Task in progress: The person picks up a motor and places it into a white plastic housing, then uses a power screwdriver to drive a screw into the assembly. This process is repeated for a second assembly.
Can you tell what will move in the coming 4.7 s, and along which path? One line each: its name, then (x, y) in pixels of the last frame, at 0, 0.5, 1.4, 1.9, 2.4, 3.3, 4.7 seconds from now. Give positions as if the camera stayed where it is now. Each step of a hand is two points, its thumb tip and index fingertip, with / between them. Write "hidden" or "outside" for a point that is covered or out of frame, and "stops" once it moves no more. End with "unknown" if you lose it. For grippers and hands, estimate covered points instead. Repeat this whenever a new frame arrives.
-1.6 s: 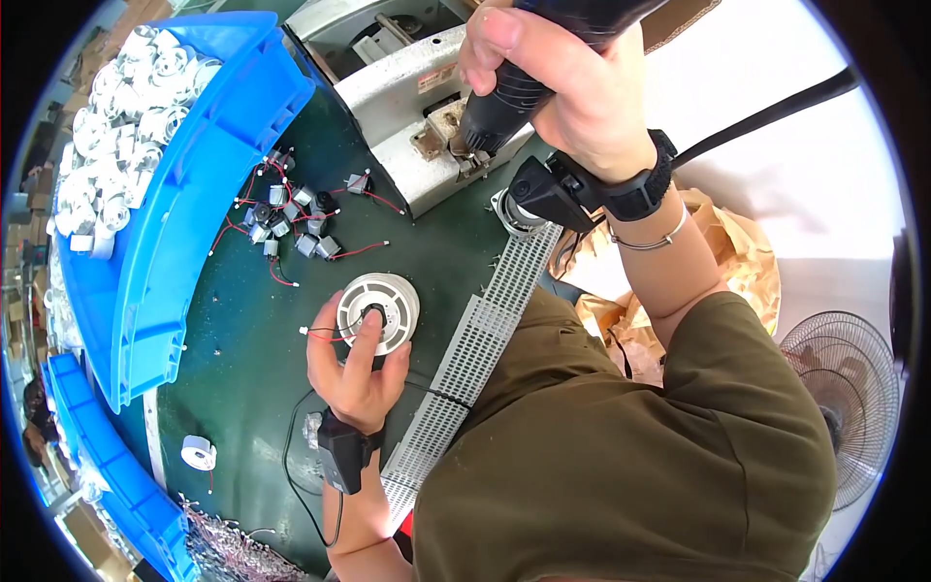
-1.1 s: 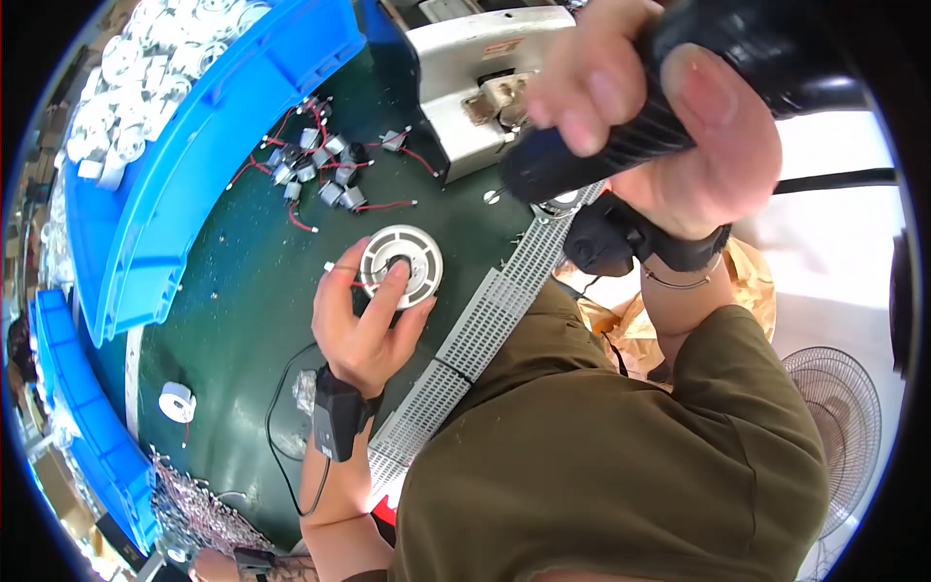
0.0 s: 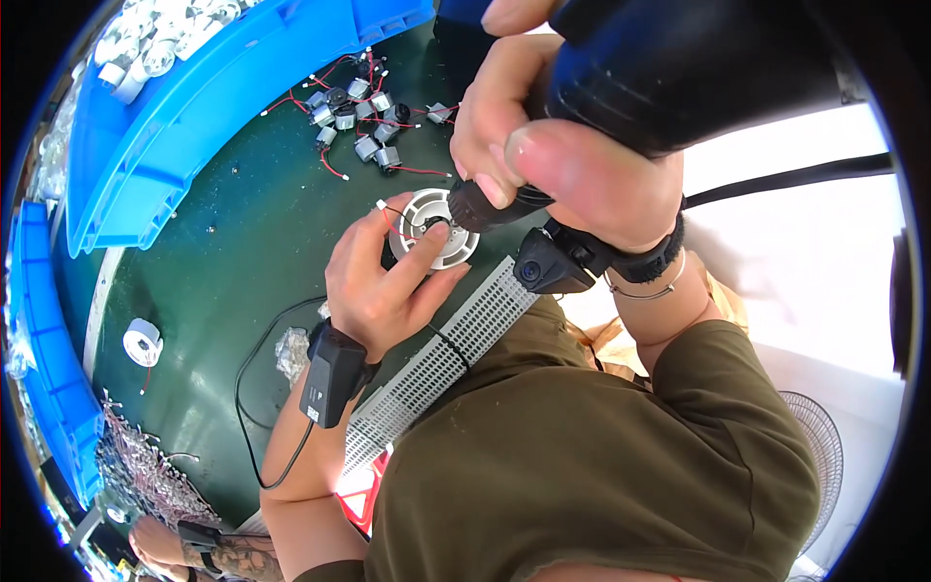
black power screwdriver: (655, 95) (554, 42) hidden hidden hidden hidden outside
round white plastic housing: (435, 230) (432, 231) (159, 299) stops
small motor with red wires: hidden hidden (310, 143) (402, 160) (422, 132) (492, 176) (439, 232)
left hand: (448, 270)/(438, 229) (441, 263)/(425, 227) (310, 158)/(299, 173) (143, 30)/(140, 32) (173, 49)/(172, 28) (448, 274)/(422, 190) (433, 283)/(424, 229)
right hand: (499, 165)/(466, 26) (477, 145)/(450, 59) (445, 102)/(479, 9) (406, 180)/(384, 155) (435, 168)/(416, 127) (503, 200)/(491, 147) unknown

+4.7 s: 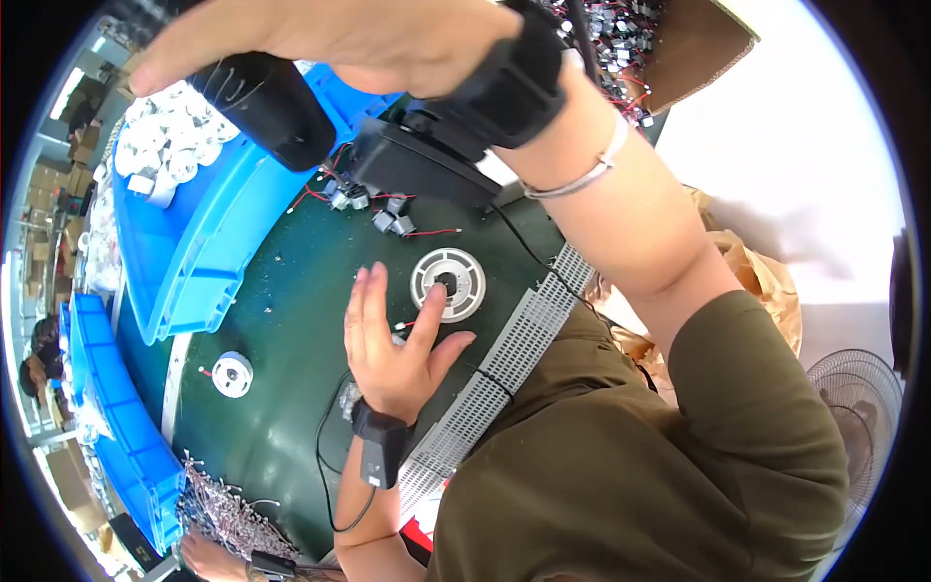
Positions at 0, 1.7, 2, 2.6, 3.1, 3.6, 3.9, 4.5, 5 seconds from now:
black power screwdriver: (240, 80) (496, 158) (492, 172) (495, 184) (543, 167) (477, 171) (546, 91) (416, 63) (230, 157)
round white plastic housing: (447, 285) (435, 282) (434, 284) (434, 284) (439, 281) (431, 274) (350, 291) (216, 404) (216, 404)
small motor with red wires: (445, 284) (435, 278) (435, 279) (438, 279) (445, 273) (440, 264) (355, 283) hidden hidden
left hand: (453, 327)/(427, 286) (454, 309)/(436, 282) (459, 309)/(439, 281) (461, 309)/(441, 281) (471, 304)/(449, 283) (464, 292)/(443, 274) (373, 310)/(344, 298) (328, 223)/(308, 210) (338, 239)/(334, 234)
right hand: (142, 68)/(169, 19) (458, 39)/(382, 94) (424, 87)/(396, 123) (441, 90)/(382, 137) (454, 215)/(415, 153) (433, 242)/(384, 105) (507, 75)/(484, 104) (342, 109)/(363, 47) (373, 257)/(332, 221)

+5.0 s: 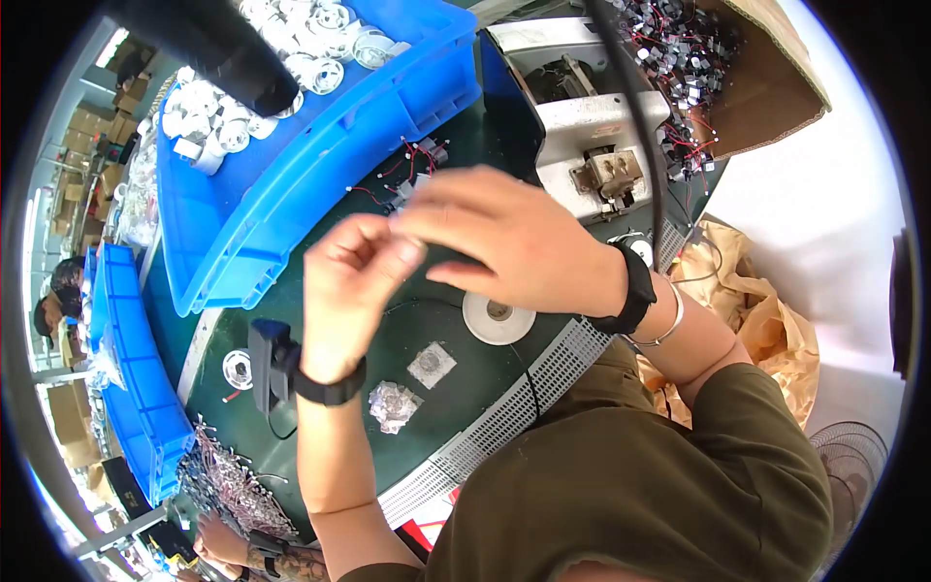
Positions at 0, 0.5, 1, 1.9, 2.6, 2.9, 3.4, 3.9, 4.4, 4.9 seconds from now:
black power screwdriver: (211, 47) (211, 47) (211, 47) (211, 47) (211, 47) (211, 47) (211, 47) (211, 47) (370, 106) (667, 153)
round white plastic housing: hidden (281, 83) (320, 125) (514, 347) (511, 338) (502, 342) (487, 354) (472, 368) (507, 332) (532, 309)
small motor with red wires: (403, 233) (471, 268) (518, 275) (503, 299) (508, 302) (492, 297) (503, 309) (499, 308) (499, 296) (484, 307)
left hand: (411, 242)/(406, 234) (276, 100)/(275, 73) (191, 150)/(203, 125) (514, 324)/(490, 266) (510, 328)/(483, 251) (499, 338)/(489, 247) (509, 333)/(479, 263) (509, 332)/(483, 271) (504, 326)/(501, 303) (489, 334)/(484, 310)
right hand: (445, 269)/(413, 227) (482, 293)/(459, 261) (514, 302)/(509, 264) (507, 309)/(501, 293) (521, 309)/(507, 298) (526, 303)/(503, 303) (530, 308)/(506, 300) (525, 293)/(494, 282) unknown

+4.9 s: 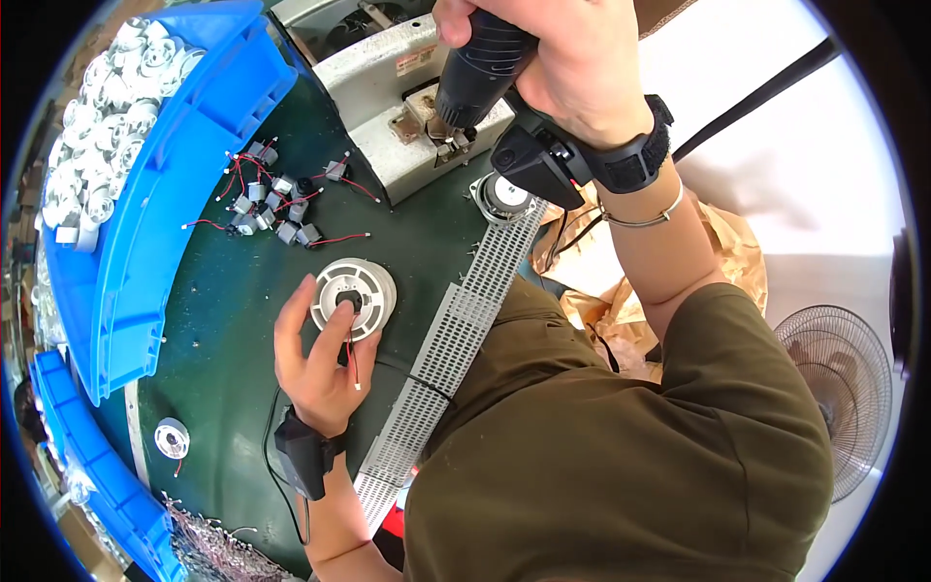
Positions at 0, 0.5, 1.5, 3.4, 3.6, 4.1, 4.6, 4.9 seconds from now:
black power screwdriver: (487, 58) (499, 68) (321, 225) (152, 80) stops
round white plastic housing: (351, 300) (349, 302) (361, 289) (167, 443) stops
round white plastic housing: hidden hidden hidden hidden hidden (139, 158) (210, 332) (349, 296)
small motor with red wires: hidden hidden hidden (278, 237) (269, 256) (307, 245) (339, 212) (369, 262)
left hand: (366, 327)/(347, 305) (367, 330)/(343, 305) (391, 314)/(356, 296) (290, 249)/(275, 229) (281, 274)/(248, 253) (122, 182)/(118, 145) (180, 333)/(172, 296) (358, 326)/(311, 269)
right hand: outside outside (177, 285)/(146, 173) (279, 134)/(280, 29) (282, 267)/(262, 235) (315, 282)/(297, 249) (356, 244)/(336, 188) (392, 278)/(362, 233)

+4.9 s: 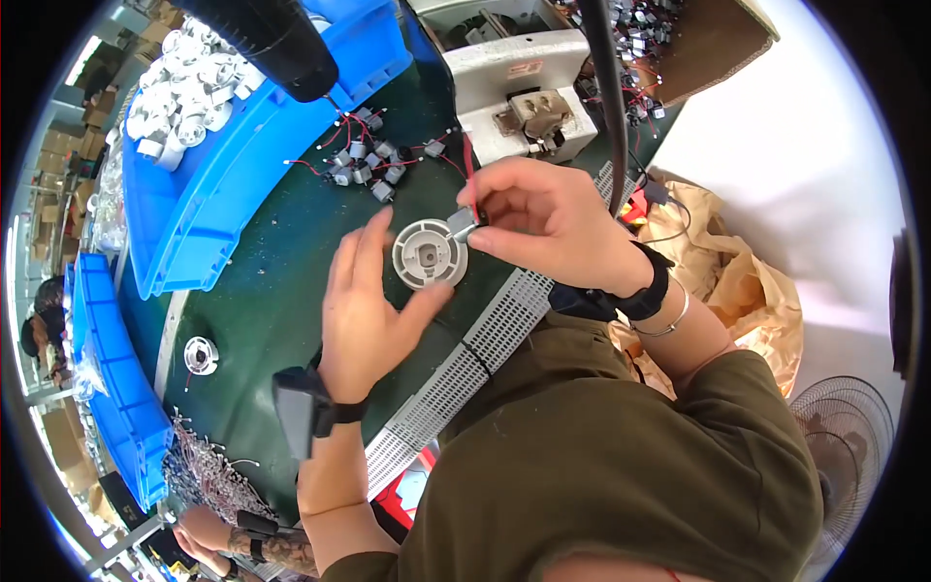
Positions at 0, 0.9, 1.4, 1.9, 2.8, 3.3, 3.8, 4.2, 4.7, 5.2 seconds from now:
black power screwdriver: (269, 36) (152, 59) (589, 71) (614, 80) (615, 84) (633, 90) (503, 130) (500, 134) (570, 104) (579, 113)
round white plastic housing: (429, 255) (398, 278) (460, 217) (473, 215) (469, 212) (466, 216) (393, 270) (375, 272) (352, 282) (365, 280)
small motor with red wires: (461, 223) (438, 254) (419, 261) (415, 269) (418, 267) (421, 262) (436, 251) (438, 251) (435, 255) hidden
left hand: (430, 284)/(401, 222) (445, 320)/(411, 249) (425, 298)/(416, 259) (421, 304)/(416, 263) (425, 300)/(420, 261) (428, 296)/(418, 257) (448, 281)/(433, 251) (453, 282)/(436, 251) (453, 270)/(426, 233) (449, 261)/(435, 254)

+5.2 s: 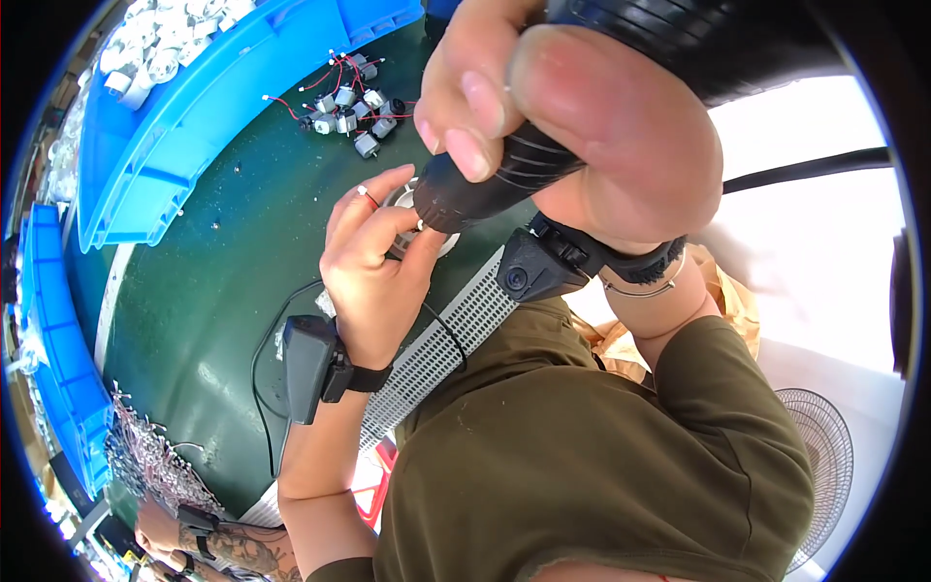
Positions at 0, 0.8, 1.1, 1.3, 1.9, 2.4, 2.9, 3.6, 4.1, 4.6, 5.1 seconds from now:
black power screwdriver: (611, 95) (614, 93) (585, 82) (584, 84) (580, 80) (576, 70) (536, 43) outside hidden hidden hidden
round white plastic housing: (412, 215) (384, 216) (403, 210) (403, 210) (383, 218) (378, 236) (372, 262) (90, 325) stops
round white plastic housing: hidden hidden hidden hidden hidden hidden hidden hidden hidden (244, 15) (384, 208)
small motor with red wires: hidden hidden hidden hidden hidden hidden hidden (273, 126) (369, 103) (391, 127) (431, 110)
left hand: (433, 231)/(420, 220) (435, 227)/(421, 215) (457, 246)/(412, 175) (435, 265)/(400, 207) (428, 263)/(421, 224) unknown
right hand: outside outside (426, 50)/outside (437, 77)/outside (426, 97)/(424, 33) (407, 128)/(404, 102) (413, 52)/outside outside (363, 131)/(346, 93) (391, 160)/(379, 113) (438, 145)/(432, 93)

